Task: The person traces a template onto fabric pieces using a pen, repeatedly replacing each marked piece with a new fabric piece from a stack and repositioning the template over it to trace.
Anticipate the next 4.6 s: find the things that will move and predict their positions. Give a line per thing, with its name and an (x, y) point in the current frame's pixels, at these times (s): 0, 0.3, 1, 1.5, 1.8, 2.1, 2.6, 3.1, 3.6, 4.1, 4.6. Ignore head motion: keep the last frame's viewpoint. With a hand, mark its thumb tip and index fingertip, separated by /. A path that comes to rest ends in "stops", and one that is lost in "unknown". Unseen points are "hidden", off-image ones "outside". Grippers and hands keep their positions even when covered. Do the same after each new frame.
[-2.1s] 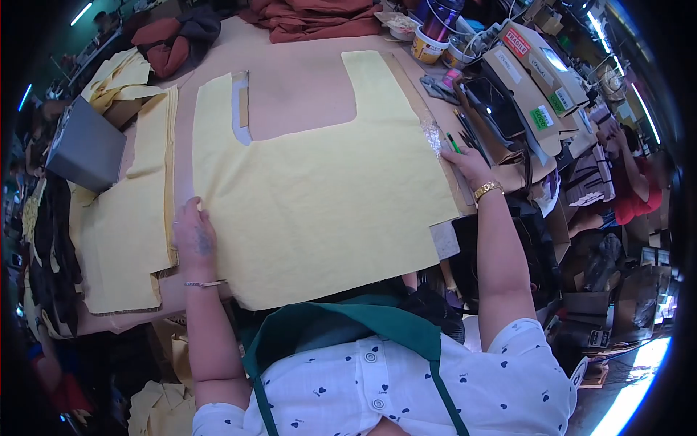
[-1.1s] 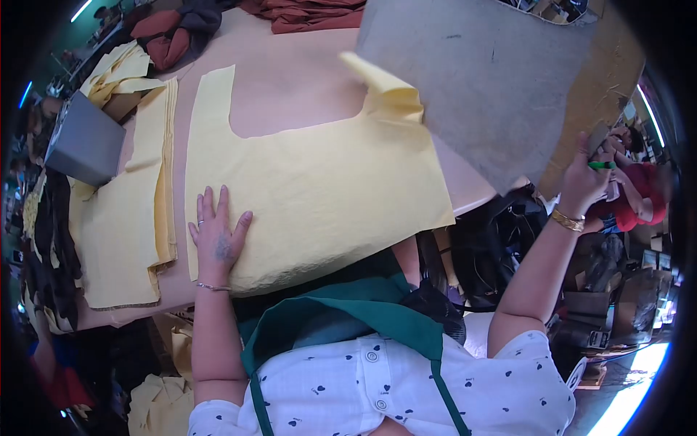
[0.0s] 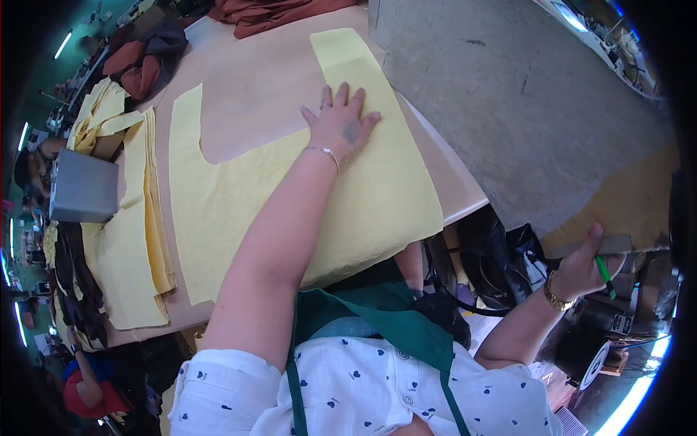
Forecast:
yellow U-cut fabric piece: (332, 202) (341, 189) (345, 192) (346, 187) (344, 185) (341, 186) (309, 187) (299, 188) (284, 191) (294, 195) (242, 132)
grey cardboard template with taped edges: (517, 125) (528, 125) (523, 129) (529, 126) (529, 126) (528, 131) (514, 123) (510, 114) (543, 127) (555, 167) (501, 118)
green pen: (604, 275) (604, 290) (599, 293) (601, 295) (603, 292) (603, 288) (607, 287) (619, 283) (633, 306) (622, 349) (653, 337)
left hand: (374, 115)/(357, 91) (366, 89)/(347, 69) (338, 98)/(325, 98) (339, 91)/(326, 89) (341, 82)/(330, 83) (374, 88)/(354, 72) (223, 111)/(213, 102) unknown
right hand: (597, 227)/(612, 227) (597, 244)/(618, 239) (590, 252)/(610, 245) (594, 252)/(612, 245) (592, 251)/(611, 242) (595, 249)/(611, 242) (599, 261)/(615, 250) (610, 251)/(615, 245) (630, 268)/(631, 261) (621, 317)/(625, 304) (651, 315)/(651, 291)

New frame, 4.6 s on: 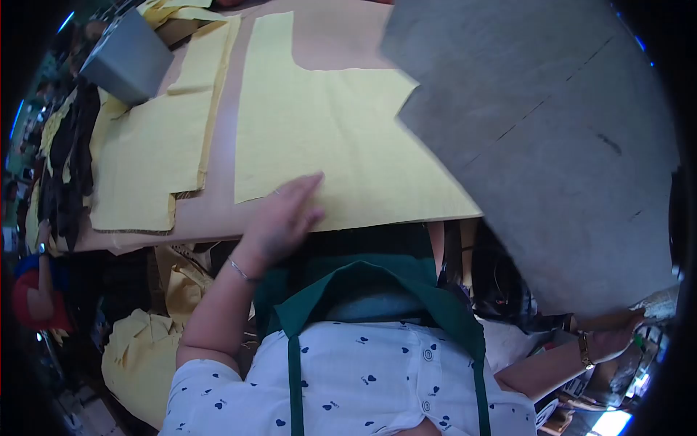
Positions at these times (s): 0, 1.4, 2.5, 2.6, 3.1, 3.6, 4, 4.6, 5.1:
grey cardboard template with taped edges: (550, 147) (360, 135) (362, 128) (365, 115) (357, 121) (356, 124) (356, 125) (364, 133) (368, 133)
green pen: (638, 341) (482, 132) (488, 115) (487, 105) (487, 113) stops
left hand: (324, 214)/(319, 173) (245, 127)/(224, 122) (250, 129)/(232, 123) (257, 119)/(238, 115) (254, 118)/(241, 109) (256, 126)/(242, 104) (257, 122)/(240, 98) (256, 128)/(241, 100) (259, 129)/(241, 101)
right hand: (637, 322)/(637, 305) (469, 134)/(484, 135) (469, 123)/(483, 131) (469, 113)/(483, 121) (474, 121)/(485, 124) (475, 125)/(484, 125) stops

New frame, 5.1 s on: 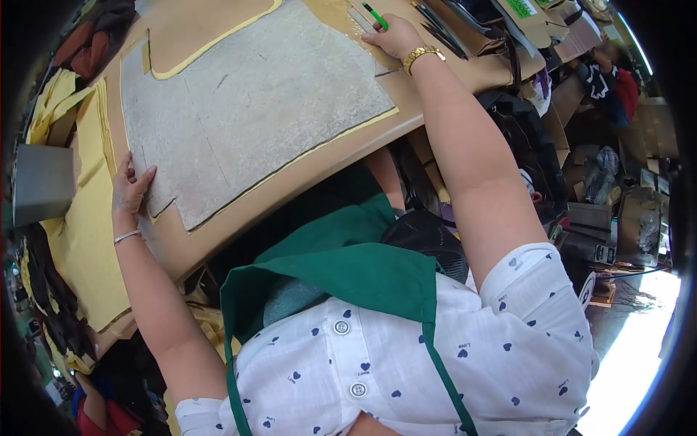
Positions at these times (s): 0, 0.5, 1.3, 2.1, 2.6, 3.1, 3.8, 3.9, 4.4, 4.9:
grey cardboard template with taped edges: (253, 107) (252, 105) (236, 105) (236, 106) (244, 106) stops
green pen: (377, 17) (376, 19) (385, 17) (385, 18) (321, 52) (204, 207) (361, 97) (411, 83) (210, 191) (198, 210)
left hand: (154, 169)/(131, 153) (153, 167)/(132, 153) (155, 167)/(130, 154) (154, 167)/(130, 154) (193, 201)/(167, 149) (199, 210)/(173, 150) (200, 211)/(176, 147) (200, 213)/(176, 148) (192, 216)/(174, 152) (191, 219)/(173, 153)
right hand: (362, 40)/(378, 31) (360, 41)/(376, 32) (366, 37)/(379, 29) (367, 37)/(379, 30) (302, 44)/(290, 57) (191, 226)/(193, 219) (344, 119)/(344, 114) (392, 96)/(395, 92) (197, 213)/(204, 204) (187, 227)/(193, 219)

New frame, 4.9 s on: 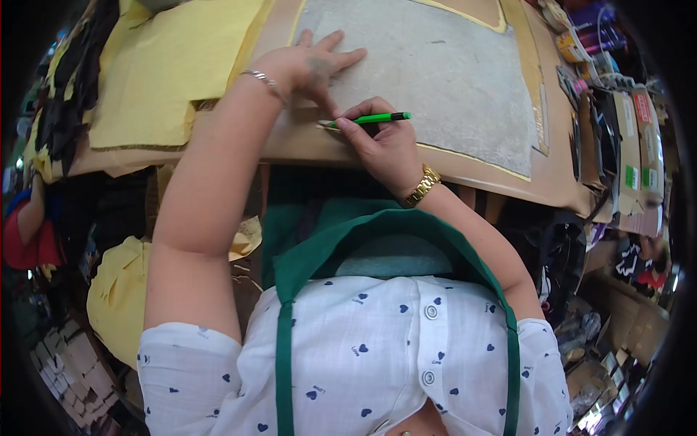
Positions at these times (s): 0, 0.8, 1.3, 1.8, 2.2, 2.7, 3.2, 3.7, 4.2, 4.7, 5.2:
green pen: (368, 119) (544, 156) (479, 50) (284, 32) (293, 9) outside (530, 22) (549, 75) stops
left hand: (324, 116)/(359, 50) (352, 121)/(380, 87) (415, 45)/(401, 20) (412, 47)/(394, 11) (417, 36)/(401, 10) (412, 43)/(397, 10) (417, 43)/(396, 13) outside outside outside outside
right hand: (343, 123)/(351, 121) (535, 148)/(533, 149) (463, 44)/(462, 46) (269, 54)/(283, 50) (278, 29)/(289, 25) outside (525, 25)/(527, 29) (539, 72)/(544, 82) stops

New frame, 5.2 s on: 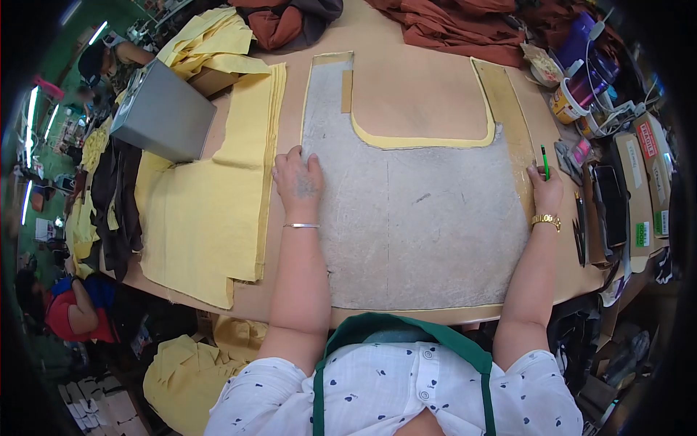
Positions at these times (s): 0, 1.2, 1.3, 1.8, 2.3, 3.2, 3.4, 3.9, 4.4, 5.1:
grey cardboard template with taped edges: (419, 213) (422, 212) (419, 212) (428, 218) (422, 224) (401, 200) stops
green pen: (546, 163) (547, 163) (547, 163) (543, 184) (549, 201) (352, 197) (280, 227) (282, 206) (310, 64) (275, 214)
left hand: (313, 158)/(298, 149) (328, 158)/(313, 136) (345, 162)/(331, 138) unknown
right hand: (530, 168)/(539, 173) (527, 173)/(536, 169) (528, 172)/(536, 168) (531, 202)/(540, 187) (533, 217)/(541, 203) (342, 210)/(344, 207) (280, 246)/(287, 234) (281, 223)/(286, 214) (303, 74)/(306, 72) (276, 237)/(280, 229)

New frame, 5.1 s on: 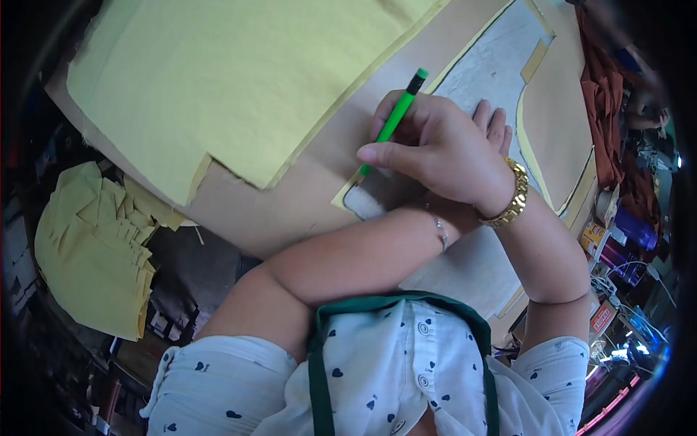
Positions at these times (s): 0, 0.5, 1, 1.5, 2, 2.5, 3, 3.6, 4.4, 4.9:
green pen: (394, 120) (443, 99) (555, 7) (581, 134) (580, 136) (558, 5) (558, 6) (581, 56) (575, 233) (606, 170)
left hand: (503, 182)/(507, 127) (506, 174)/(504, 125) (503, 190)/(513, 132) (510, 184)/(513, 130) (545, 45)/(546, 32) (545, 42)/(547, 31) (542, 43)/(547, 31) (544, 44)/(546, 32) (537, 42)/(538, 25) (538, 42)/(539, 27)
right hand: (368, 156)/(380, 145) (409, 122)/(421, 113) outside (584, 121)/(575, 122) (584, 121)/(576, 121) outside outside (570, 42)/(569, 47) (565, 223)/(566, 224) (600, 164)/(600, 164)

